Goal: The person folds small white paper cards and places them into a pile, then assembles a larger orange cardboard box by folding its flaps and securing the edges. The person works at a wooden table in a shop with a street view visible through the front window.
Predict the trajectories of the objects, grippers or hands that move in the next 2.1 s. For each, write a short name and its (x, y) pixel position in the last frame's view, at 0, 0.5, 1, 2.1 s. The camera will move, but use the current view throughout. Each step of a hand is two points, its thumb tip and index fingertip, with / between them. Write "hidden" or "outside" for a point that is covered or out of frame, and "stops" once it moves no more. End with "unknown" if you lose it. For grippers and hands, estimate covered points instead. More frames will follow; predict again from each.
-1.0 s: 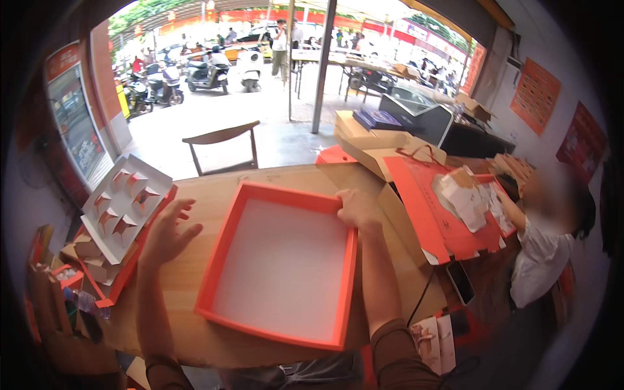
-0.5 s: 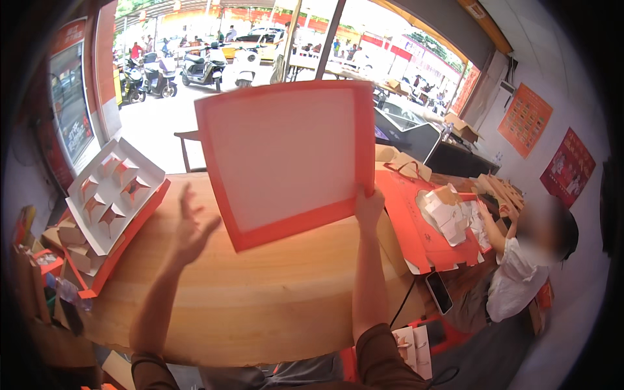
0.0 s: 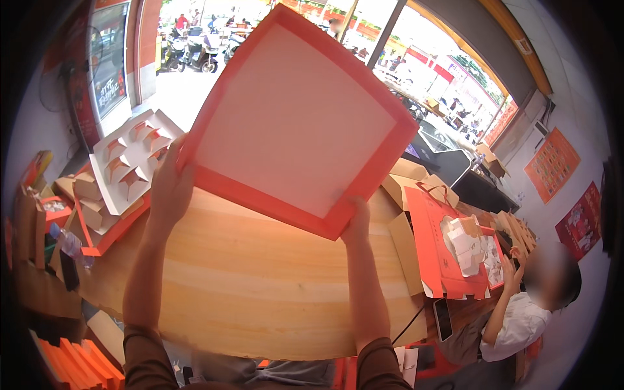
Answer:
orange cardboard box tray with white base: (293, 127) (272, 142) (272, 166) (302, 199)
left hand: (194, 165)/(192, 135) (277, 254)/(275, 220) (284, 265)/(288, 239) (278, 261)/(285, 259)
right hand: (350, 196)/(346, 184) (298, 218)/(302, 205) (294, 215)/(309, 209) (341, 203)/(353, 190)

